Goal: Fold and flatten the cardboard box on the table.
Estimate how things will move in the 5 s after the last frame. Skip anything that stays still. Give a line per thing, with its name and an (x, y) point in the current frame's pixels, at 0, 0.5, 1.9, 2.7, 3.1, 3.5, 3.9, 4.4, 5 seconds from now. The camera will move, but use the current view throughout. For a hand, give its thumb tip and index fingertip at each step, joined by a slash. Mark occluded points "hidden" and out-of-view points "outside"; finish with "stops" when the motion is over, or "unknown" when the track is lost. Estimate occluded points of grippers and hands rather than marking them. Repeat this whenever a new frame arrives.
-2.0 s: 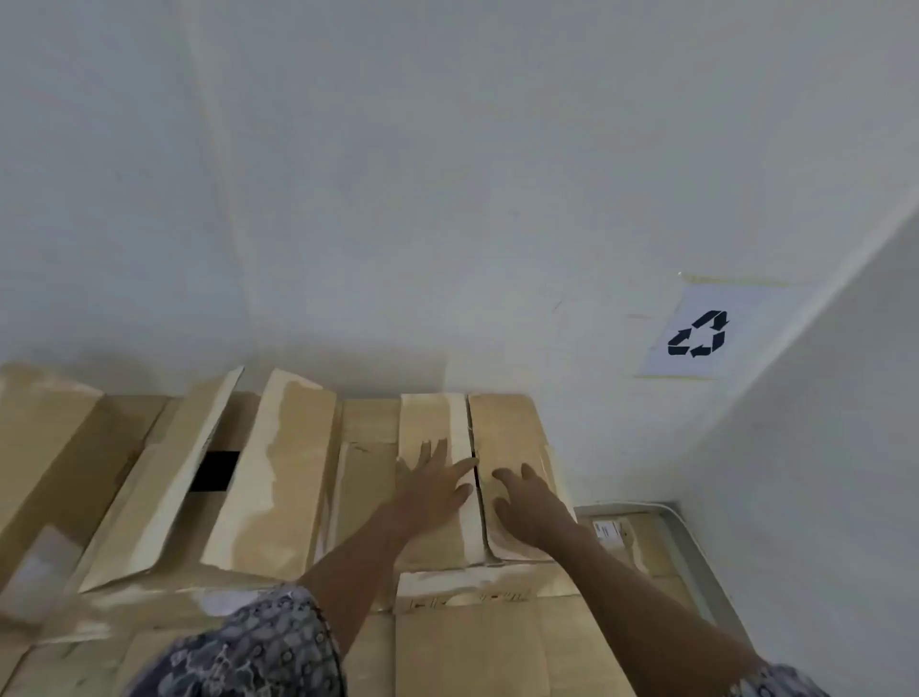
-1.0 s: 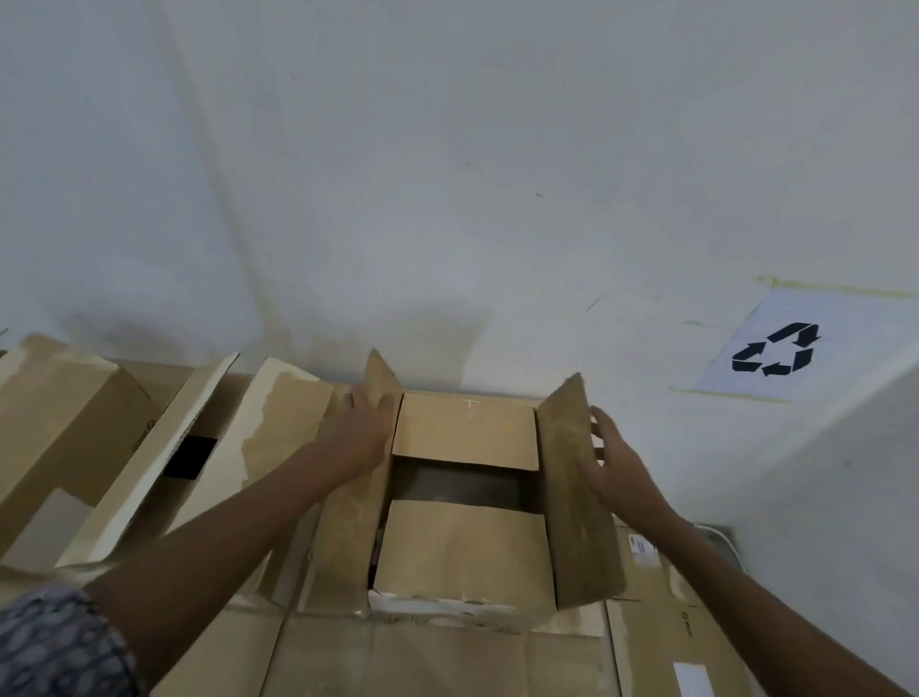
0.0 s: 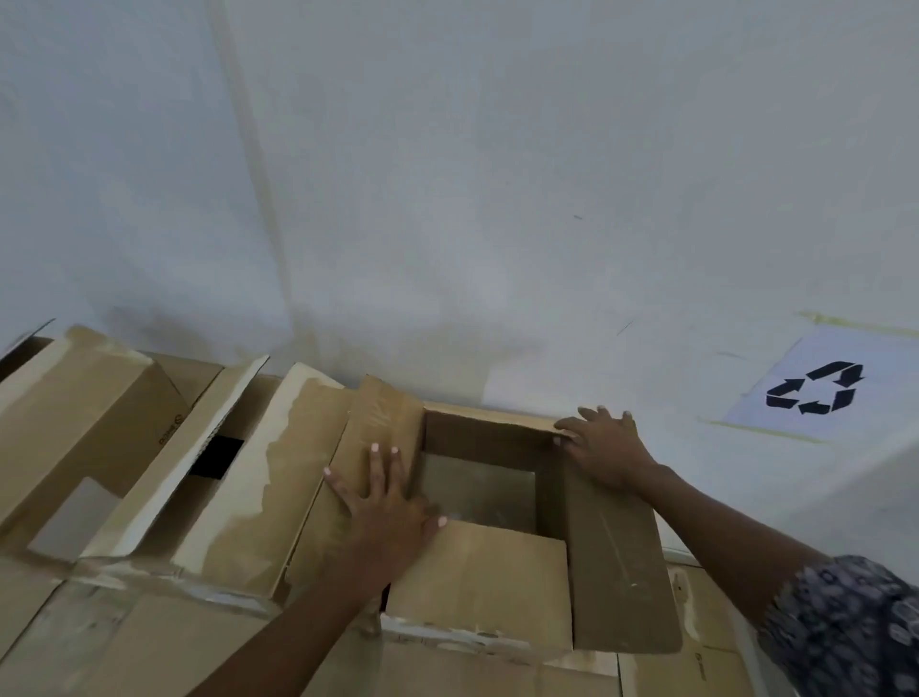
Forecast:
brown cardboard box: (488, 529) (486, 532) (488, 490) (507, 569) (513, 567) (506, 550) (507, 553) (506, 551) (502, 544)
left hand: (448, 514)/(422, 492) (401, 555)/(347, 489) (407, 466)/(412, 474) (449, 601)/(451, 578) (432, 595)/(396, 569) (424, 555)/(397, 550) (481, 567)/(475, 510) (478, 617)/(466, 531) (479, 576)/(480, 524)
right hand: (560, 436)/(559, 425) (560, 407)/(567, 408) (508, 383)/(513, 368) (587, 553)/(603, 511) (518, 591)/(551, 543) (505, 577)/(537, 523) (481, 578)/(510, 532) (485, 479)/(501, 457) (471, 447)/(507, 404)

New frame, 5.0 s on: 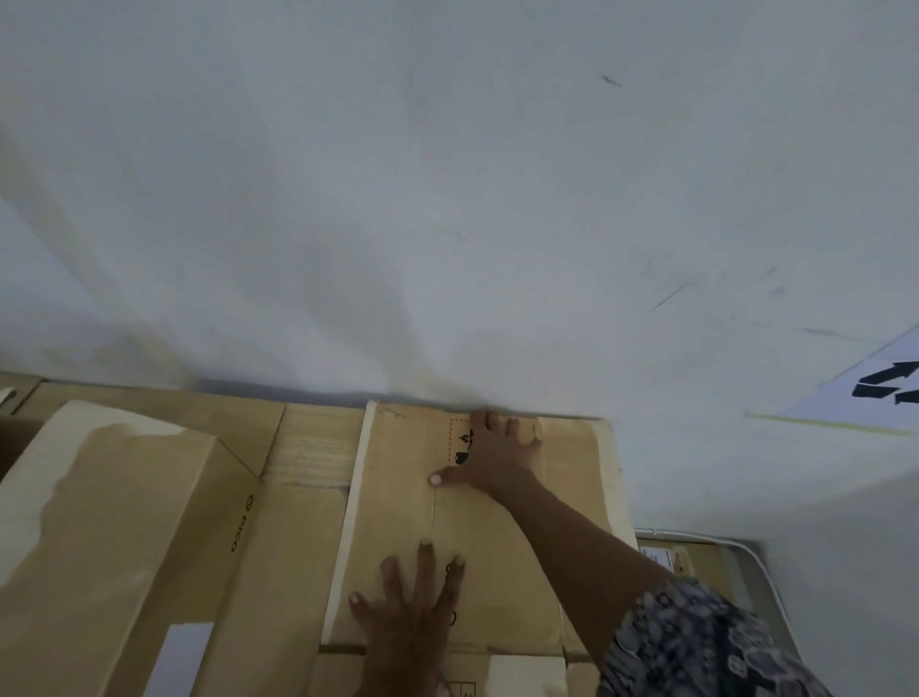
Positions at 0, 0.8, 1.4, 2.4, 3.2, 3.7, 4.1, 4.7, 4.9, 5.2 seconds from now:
brown cardboard box: (481, 632) (495, 659) outside outside outside outside outside (722, 696) (716, 694) (703, 682)
left hand: (447, 683)/(448, 591) outside/(436, 616) outside outside outside outside outside outside outside outside
right hand: (429, 482)/(481, 407) outside/(482, 646) outside outside outside outside outside outside outside outside

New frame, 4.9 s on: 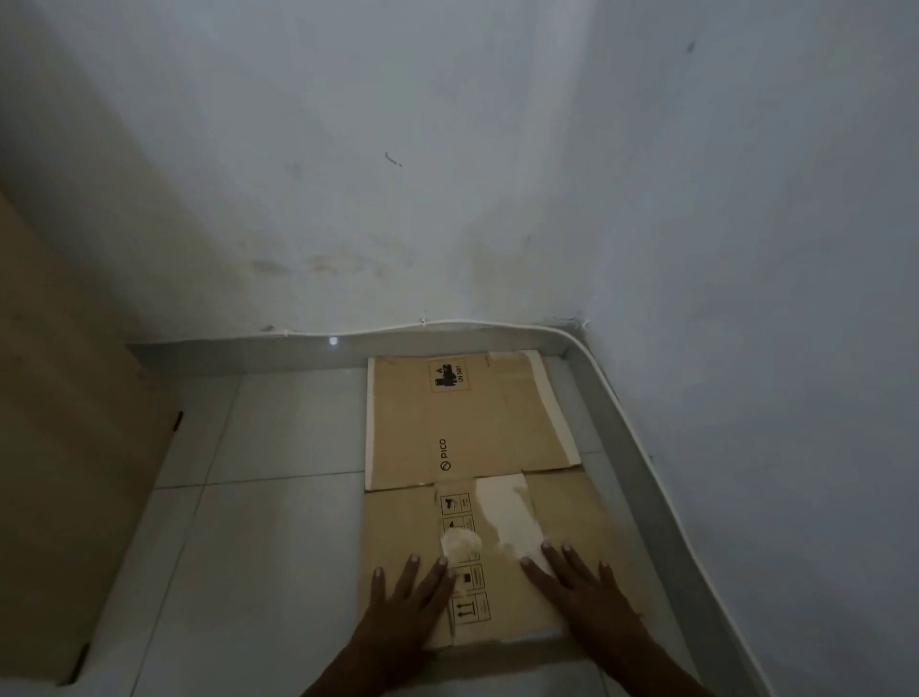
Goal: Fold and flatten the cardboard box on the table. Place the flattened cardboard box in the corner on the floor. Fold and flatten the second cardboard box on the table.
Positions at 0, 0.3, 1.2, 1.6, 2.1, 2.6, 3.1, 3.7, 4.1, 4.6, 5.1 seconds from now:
brown cardboard box: (477, 480) (476, 484) outside stops
left hand: (443, 641)/(451, 571) (426, 664)/(452, 571) (341, 416)/(369, 370) unknown
right hand: (557, 602)/(529, 555) (580, 623)/(523, 565) (506, 393)/(476, 350) unknown

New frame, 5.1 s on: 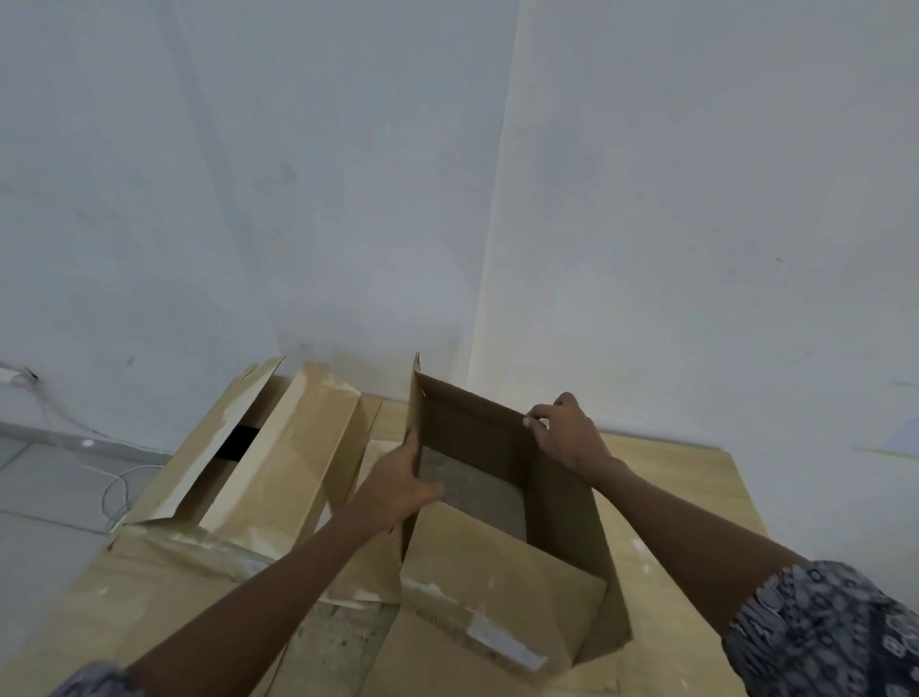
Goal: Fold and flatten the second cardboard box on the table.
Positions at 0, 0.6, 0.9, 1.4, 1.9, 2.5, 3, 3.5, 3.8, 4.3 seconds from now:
brown cardboard box with white labels: (495, 525) (503, 540) (525, 513) (556, 504) (566, 586) (558, 612) (557, 624) (555, 628) (556, 626) (554, 606)
left hand: (444, 488)/(428, 426) (472, 412)/(500, 440) (487, 397)/(493, 403) (537, 445)/(534, 424) (552, 575)/(564, 546) (554, 571)/(559, 520) (569, 517)/(566, 472) (564, 523)/(561, 473) (567, 521)/(561, 471) (563, 602)/(549, 577)
right hand: (529, 420)/(530, 423) (469, 456)/(480, 455) (517, 418)/(514, 413) (647, 419)/(644, 411) (665, 549)/(686, 509) (570, 545)/(591, 497) (579, 500)/(581, 470) (564, 479)/(572, 436) (568, 497)/(579, 475) (569, 552)/(578, 509)

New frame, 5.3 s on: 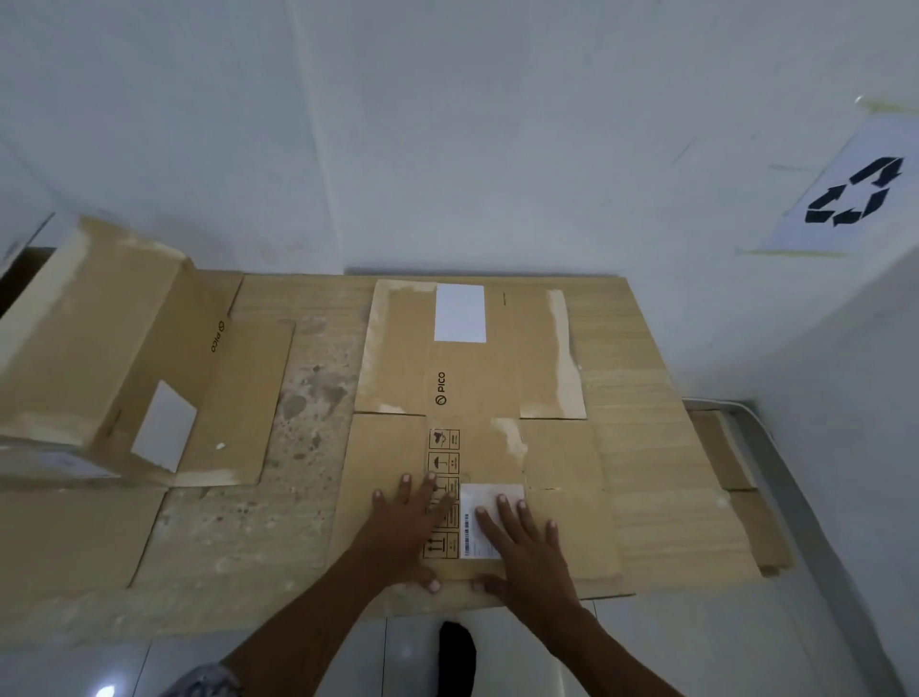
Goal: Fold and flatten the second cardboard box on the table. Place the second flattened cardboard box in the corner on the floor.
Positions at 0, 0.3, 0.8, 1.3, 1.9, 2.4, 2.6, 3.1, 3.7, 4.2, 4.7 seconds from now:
brown cardboard box with white labels: (471, 418) (471, 419) (467, 440) (470, 436) (504, 447) (664, 440) (702, 416) (845, 349) outside (794, 475) (727, 494)
left hand: (436, 588)/(447, 490) (429, 587)/(449, 490) (411, 627)/(447, 518) (409, 554)/(443, 488) (437, 533)/(483, 480) (636, 531)/(661, 475) (682, 516)/(697, 455) (824, 406)/(829, 370) outside (788, 511)/(795, 491) (728, 559)/(730, 529)
right hand: (477, 580)/(484, 503) (479, 591)/(483, 515) (518, 603)/(483, 535) (527, 581)/(501, 499) (625, 539)/(562, 487) (794, 525)/(728, 475) (819, 505)/(770, 451) outside/(905, 370) outside (841, 516)/(822, 490) (773, 555)/(756, 527)

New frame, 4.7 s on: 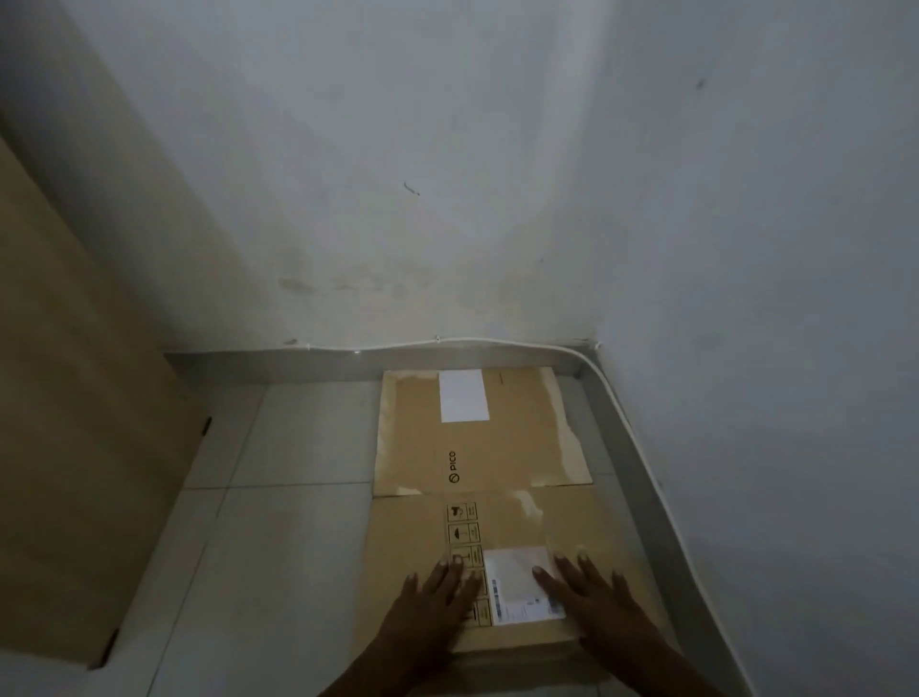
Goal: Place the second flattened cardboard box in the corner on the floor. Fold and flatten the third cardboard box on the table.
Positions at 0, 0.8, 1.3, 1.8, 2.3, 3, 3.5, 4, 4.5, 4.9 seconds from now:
brown cardboard box with white labels: (485, 492) (483, 498) (483, 498) (460, 451) (460, 451) hidden hidden hidden hidden hidden
left hand: (459, 642)/(479, 568) (458, 671)/(473, 586) (444, 627)/(464, 561) (185, 122)/(260, 125) unknown
right hand: (572, 629)/(536, 560) (560, 663)/(533, 579) (553, 640)/(532, 565) (531, 173)/(496, 171) unknown

